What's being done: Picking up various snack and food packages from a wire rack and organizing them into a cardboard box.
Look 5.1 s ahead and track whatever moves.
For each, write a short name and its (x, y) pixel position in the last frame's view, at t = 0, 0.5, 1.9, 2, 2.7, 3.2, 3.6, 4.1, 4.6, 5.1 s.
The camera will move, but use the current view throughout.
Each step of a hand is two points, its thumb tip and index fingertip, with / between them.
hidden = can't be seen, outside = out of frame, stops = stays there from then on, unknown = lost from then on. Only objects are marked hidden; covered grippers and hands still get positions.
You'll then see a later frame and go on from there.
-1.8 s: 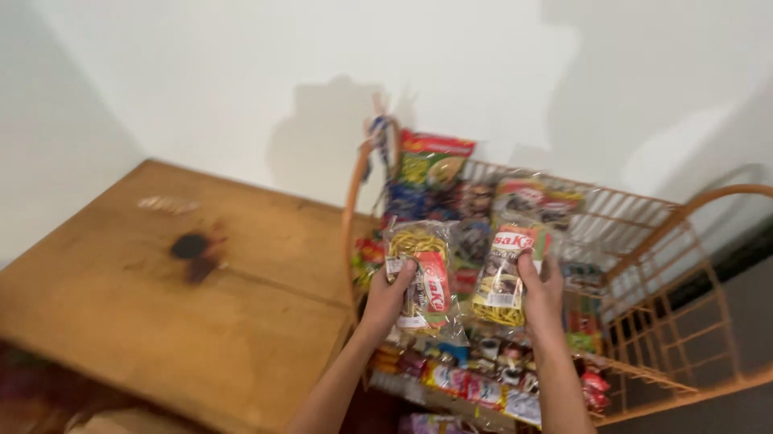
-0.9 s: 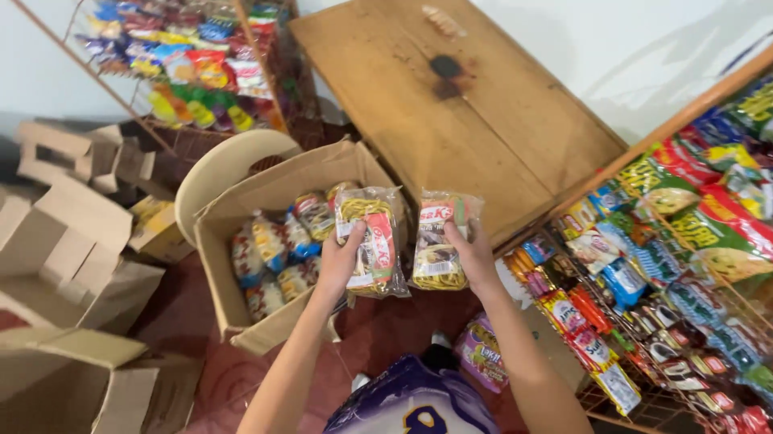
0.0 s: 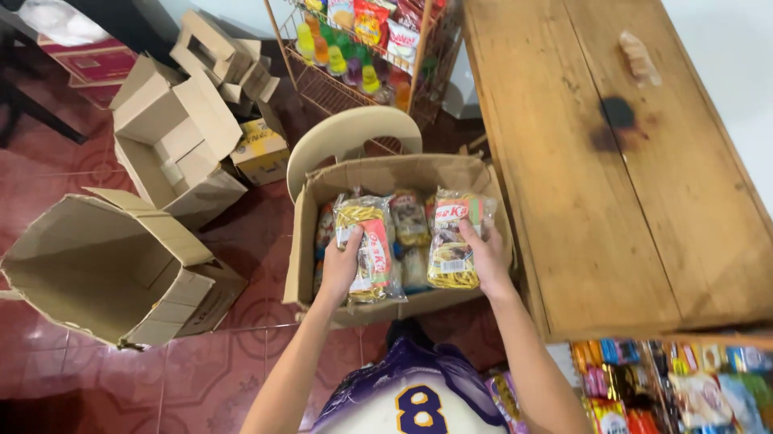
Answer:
clear Osaka yellow noodle pack: (366, 246) (366, 220) (408, 206) (411, 213) (408, 202) (420, 197) stops
clear Osaka yellow noodle pack: (458, 239) (472, 189) (445, 201) (446, 207) (445, 206) (448, 207) (457, 197) stops
left hand: (359, 230)/(365, 236) (353, 208)/(364, 214) (407, 204)/(389, 204) (407, 206)/(387, 203) (403, 226)/(393, 192) (395, 207)/(390, 186) (380, 214)/(362, 192) (374, 219)/(365, 193) (373, 227)/(363, 197) (377, 228)/(365, 190)
right hand: (466, 224)/(464, 215) (469, 179)/(482, 177) (436, 222)/(443, 190) (434, 218)/(444, 189) (436, 217)/(442, 194) (431, 217)/(436, 195) (407, 224)/(412, 200) (384, 227)/(375, 210) (379, 239)/(375, 213) (378, 235)/(376, 220)

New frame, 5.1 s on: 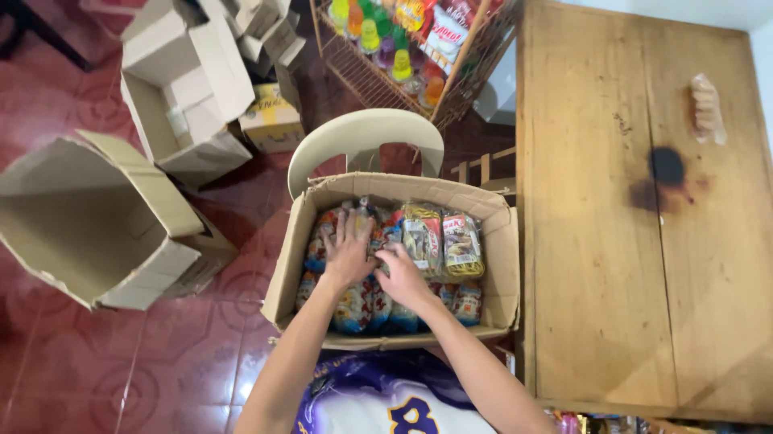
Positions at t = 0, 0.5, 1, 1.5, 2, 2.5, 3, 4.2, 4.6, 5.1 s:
left hand: (377, 261)/(368, 217) (409, 261)/(401, 234) (533, 332)/(540, 310) outside outside outside outside outside outside outside
right hand: (377, 273)/(377, 254) (425, 276)/(427, 262) (575, 370)/(570, 353) outside outside outside outside outside outside outside

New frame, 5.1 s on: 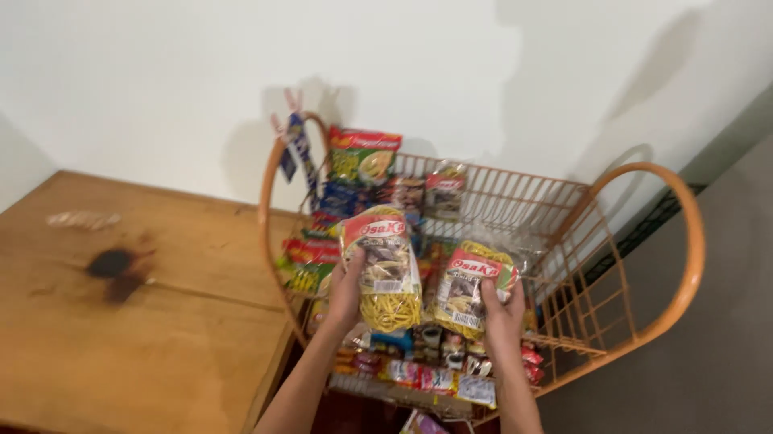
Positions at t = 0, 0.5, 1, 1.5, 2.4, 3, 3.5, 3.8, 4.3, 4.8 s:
clear Osaka yellow noodle pack: (383, 268) outside outside outside outside outside outside outside outside outside
clear Osaka yellow noodle pack: (475, 286) (305, 363) outside outside outside outside outside outside outside outside
left hand: (359, 250)/(369, 246) outside/(198, 428) outside outside outside outside outside outside outside outside
right hand: (486, 280)/(499, 266) (314, 354)/(322, 328) outside outside outside/(60, 425) outside outside outside outside outside

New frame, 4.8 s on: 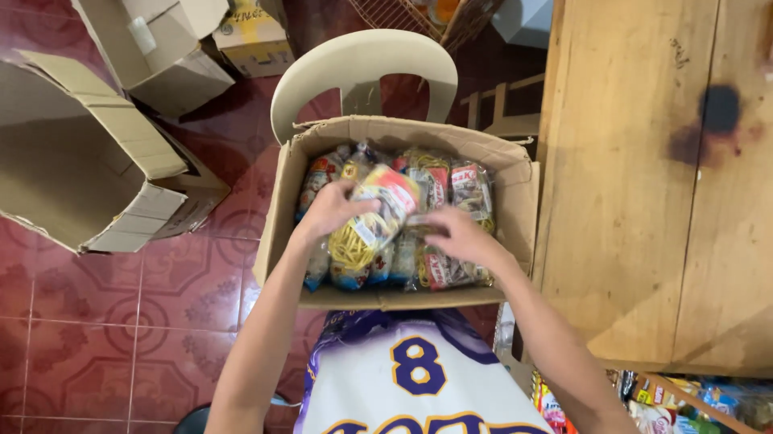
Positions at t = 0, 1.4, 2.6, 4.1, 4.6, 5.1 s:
clear Osaka yellow noodle pack: (373, 217) (413, 252) (429, 302) hidden hidden hidden
left hand: (377, 207)/(367, 195) (399, 285)/(413, 227) (546, 384)/(568, 329) outside outside outside
right hand: (429, 243)/(420, 234) (425, 279)/(419, 216) (580, 420)/(595, 393) outside outside outside

